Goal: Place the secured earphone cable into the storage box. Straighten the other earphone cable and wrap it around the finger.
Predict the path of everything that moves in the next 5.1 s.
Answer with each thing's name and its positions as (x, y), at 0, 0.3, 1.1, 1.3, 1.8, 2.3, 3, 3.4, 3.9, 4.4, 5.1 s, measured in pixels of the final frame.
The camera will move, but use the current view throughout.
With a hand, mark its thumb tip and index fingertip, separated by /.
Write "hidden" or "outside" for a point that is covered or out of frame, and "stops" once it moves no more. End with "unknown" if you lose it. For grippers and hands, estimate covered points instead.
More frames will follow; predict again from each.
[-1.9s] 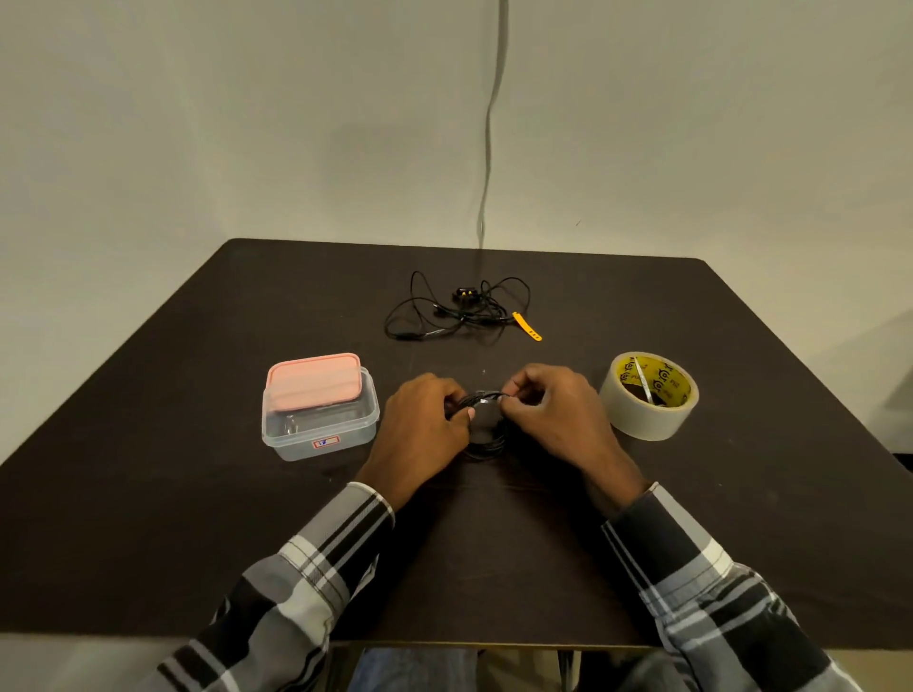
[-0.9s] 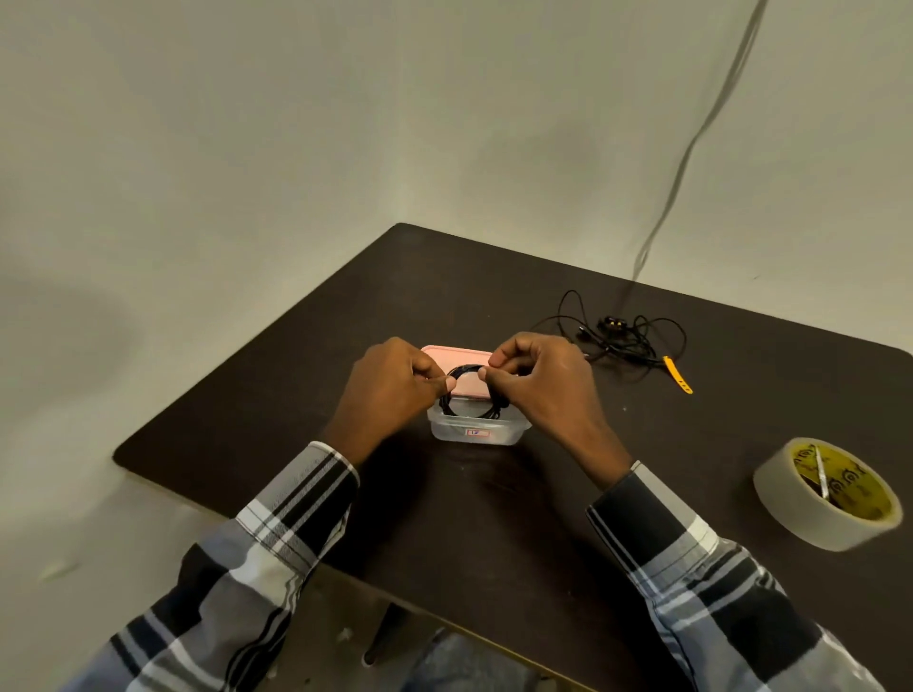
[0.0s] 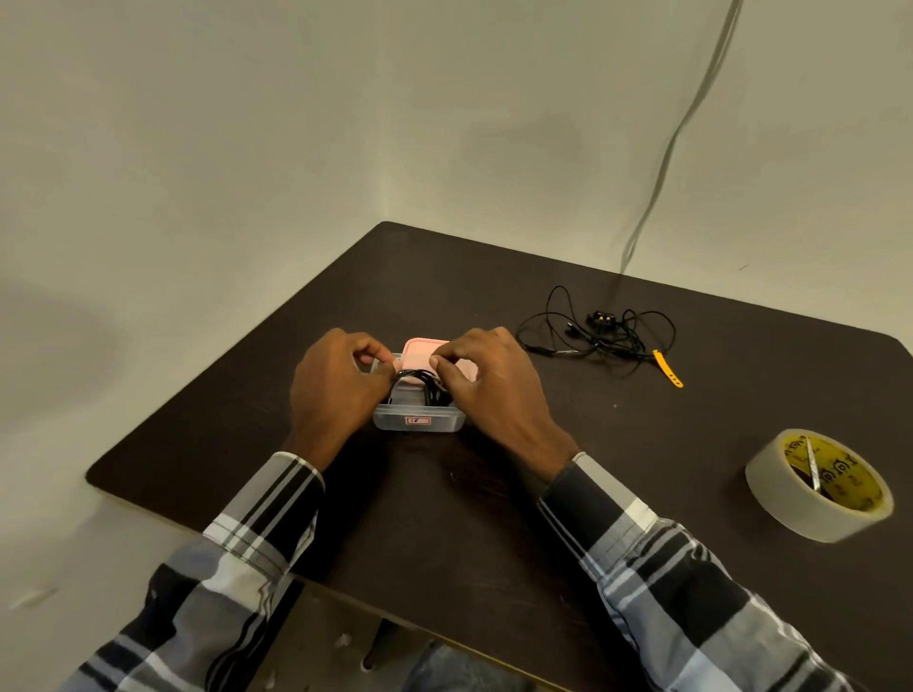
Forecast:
coiled black earphone cable: (418, 388) (434, 387) (479, 382) stops
black earphones with orange tie: (602, 334) (602, 334) (613, 329) (626, 335) (645, 358) (674, 343) (679, 365) (670, 386) (675, 399) (666, 404) (663, 404)
pink plastic lid: (432, 360) (493, 355) stops
clear plastic storage box: (419, 404) (415, 383) stops
left hand: (397, 359)/(389, 359) (485, 340)/(474, 340) (583, 349)/(582, 348) (602, 347)/(606, 350) (616, 307)/(604, 306) (681, 258)/(656, 246) (710, 250)/(720, 249) (733, 252)/(736, 255) (699, 328)/(660, 332) (663, 327)/(668, 340) (685, 325)/(685, 342)
right hand: (438, 359)/(436, 355) (553, 370)/(550, 369) (609, 376)/(619, 346) (606, 374)/(609, 347) (679, 311)/(674, 310) (734, 259)/(723, 265) (758, 282)/(719, 296) (731, 298)/(704, 305) (722, 302)/(700, 309) (716, 308)/(704, 316) (733, 301)/(708, 306)

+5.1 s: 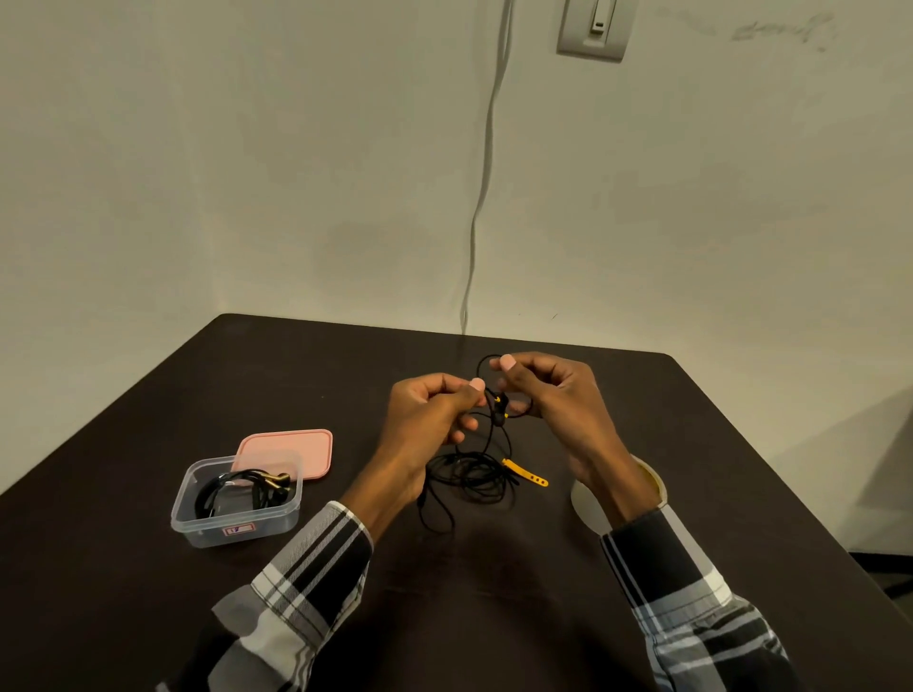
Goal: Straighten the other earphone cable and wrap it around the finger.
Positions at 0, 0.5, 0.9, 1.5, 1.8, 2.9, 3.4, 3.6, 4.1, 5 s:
black earphones with orange tie: (472, 457) (471, 456) (473, 454) (470, 446) (472, 448) (468, 443) (459, 439) (472, 443) (472, 440) (421, 405)
left hand: (477, 383)/(482, 397) (486, 377)/(480, 386) (487, 367)/(475, 381) (490, 363)/(473, 359) (490, 355)/(466, 356) (425, 346)/(425, 339) (491, 326)/(496, 317) (523, 329)/(528, 320) (471, 316)/(462, 329) (485, 242)/(486, 243)
right hand: (507, 358)/(493, 364) (502, 384)/(486, 373) (512, 447)/(496, 367) (532, 359)/(523, 345) (522, 364)/(502, 356) (588, 386)/(580, 365) (543, 397)/(542, 380) (528, 346)/(522, 321) (564, 327)/(550, 325) (572, 407)/(554, 395)

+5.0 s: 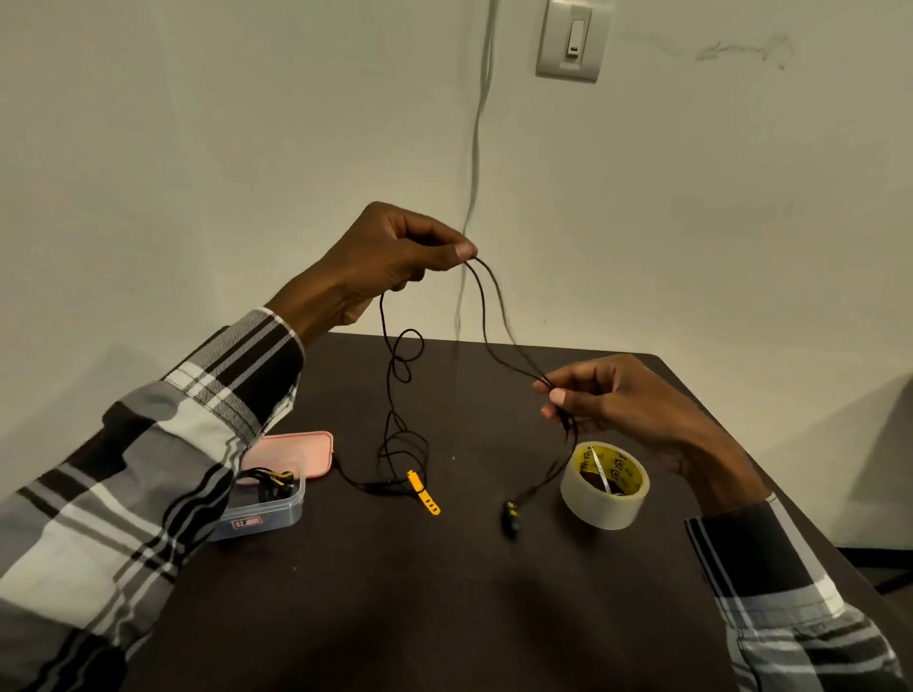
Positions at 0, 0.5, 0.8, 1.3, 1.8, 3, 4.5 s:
black earphones with orange tie: (414, 399) (429, 389) (459, 257) (432, 276) (458, 291) (424, 361) (495, 421)
left hand: (467, 249)/(469, 250) (509, 257)/(508, 255) (435, 270)/(433, 287) (423, 283)/(427, 299) (454, 289)/(455, 307) (450, 275)/(454, 296) (429, 309)/(433, 329)
right hand: (553, 398)/(537, 388) (512, 265)/(495, 269) (613, 222)/(589, 235) (552, 310)/(550, 296) (492, 281)/(484, 289) (471, 279)/(462, 281) (465, 291)/(454, 300)

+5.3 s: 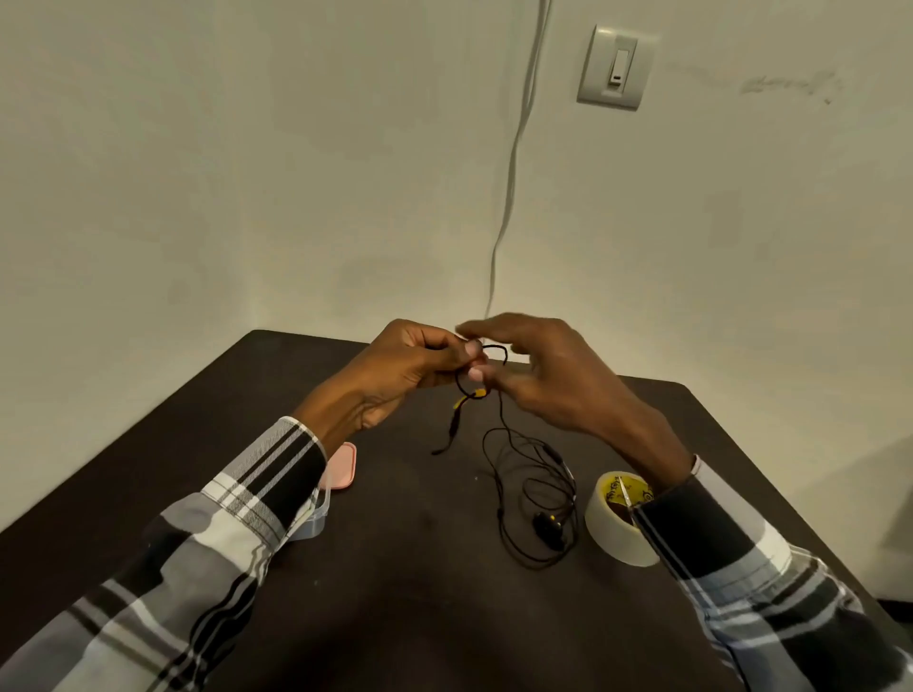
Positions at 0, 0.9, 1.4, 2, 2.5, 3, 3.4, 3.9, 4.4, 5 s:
black earphones with orange tie: (521, 464) (536, 460) (544, 467) (550, 479) (544, 479) (511, 479) (503, 480) (553, 476) (532, 485) (518, 481)
left hand: (475, 349)/(482, 362) (468, 382)/(482, 394) (443, 371)/(455, 368) (449, 413)/(444, 402) (459, 409)/(465, 404) (477, 392)/(471, 360) (470, 385)/(460, 362) (453, 408)/(460, 428) (474, 380)/(482, 405) (478, 414)/(483, 437)
right hand: (471, 370)/(456, 326) (535, 316)/(530, 323) (565, 289)/(562, 322) (573, 271)/(568, 321) (537, 298)/(547, 321) (487, 391)/(477, 362) (501, 372)/(504, 371) (571, 291)/(573, 290) (473, 404)/(463, 401) (572, 300)/(549, 324)

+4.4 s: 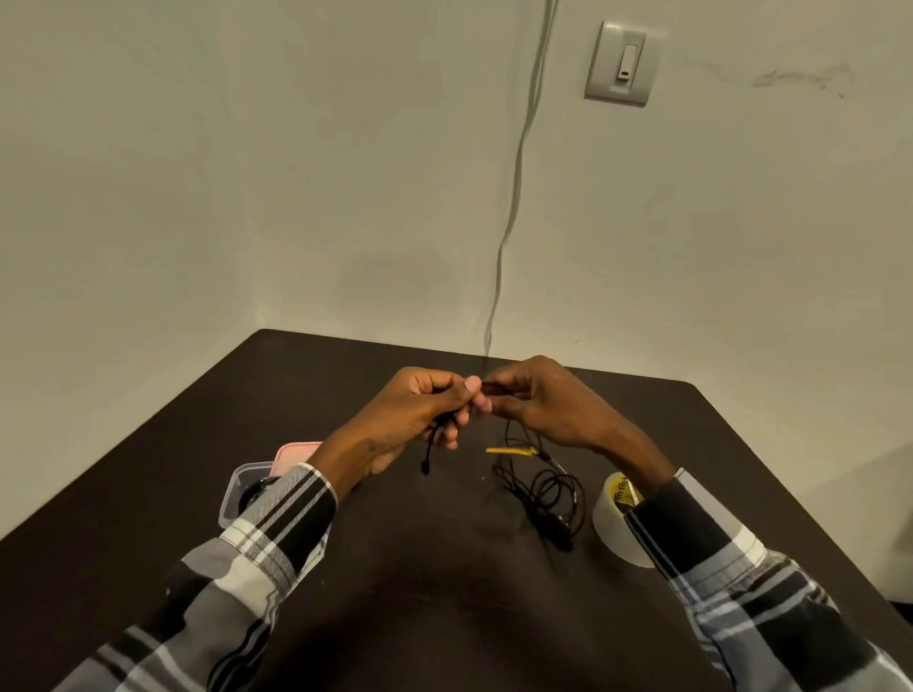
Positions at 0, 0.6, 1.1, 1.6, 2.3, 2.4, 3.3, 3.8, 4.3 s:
black earphones with orange tie: (539, 485) (525, 481) (528, 491) (528, 500) (550, 499) (555, 490) (534, 486) (519, 500) (575, 461)
left hand: (480, 380)/(488, 404) (484, 414)/(489, 437) (451, 311)/(459, 356) (449, 313)/(464, 335) (443, 359)/(462, 364) (445, 366)/(461, 381) (475, 350)/(491, 367) (472, 381)/(492, 389) (495, 372)/(483, 393)
right hand: (479, 404)/(469, 401) (579, 299)/(556, 323) (522, 382)/(516, 396) (512, 431)/(504, 449) (540, 396)/(528, 413) (554, 378)/(539, 395) (499, 396)/(491, 405) (501, 428)/(499, 451) (522, 368)/(515, 359)

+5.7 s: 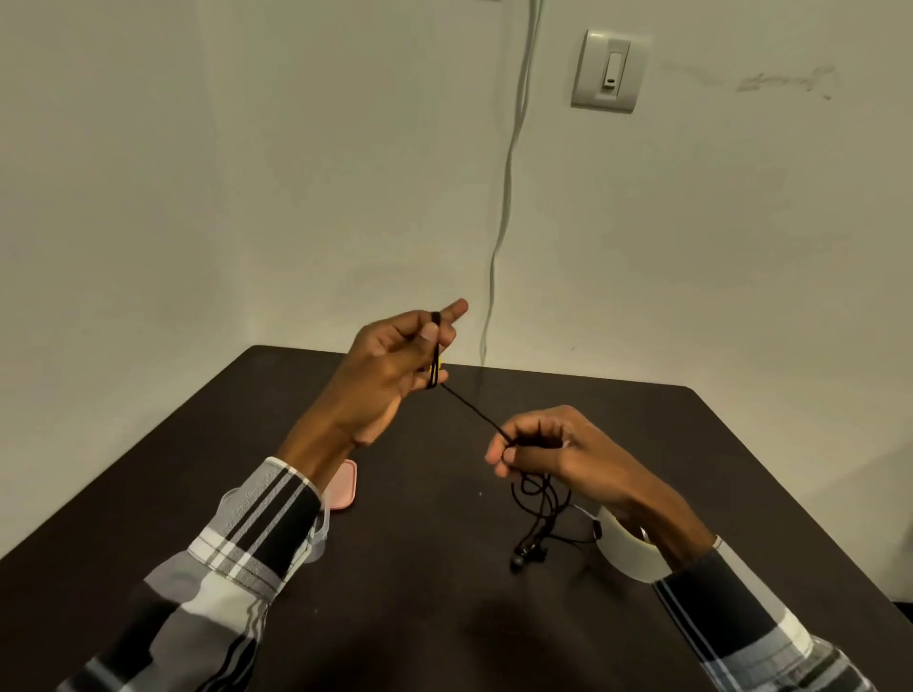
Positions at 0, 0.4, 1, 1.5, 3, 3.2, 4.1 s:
black earphones with orange tie: (532, 482) (568, 489) (509, 445) (494, 416) (521, 418) (539, 423) (548, 457)
left hand: (454, 329)/(454, 345) (481, 391)/(491, 402) (483, 385)/(499, 404) (479, 360)/(488, 379) (392, 310)/(400, 309) (359, 298)/(368, 295) (463, 353)/(476, 376)
right hand: (509, 450)/(493, 459) (523, 407)/(500, 416) (512, 399)/(505, 404) (517, 364)/(515, 367) (582, 392)/(565, 394) (604, 387)/(590, 392) (541, 321)/(529, 324)

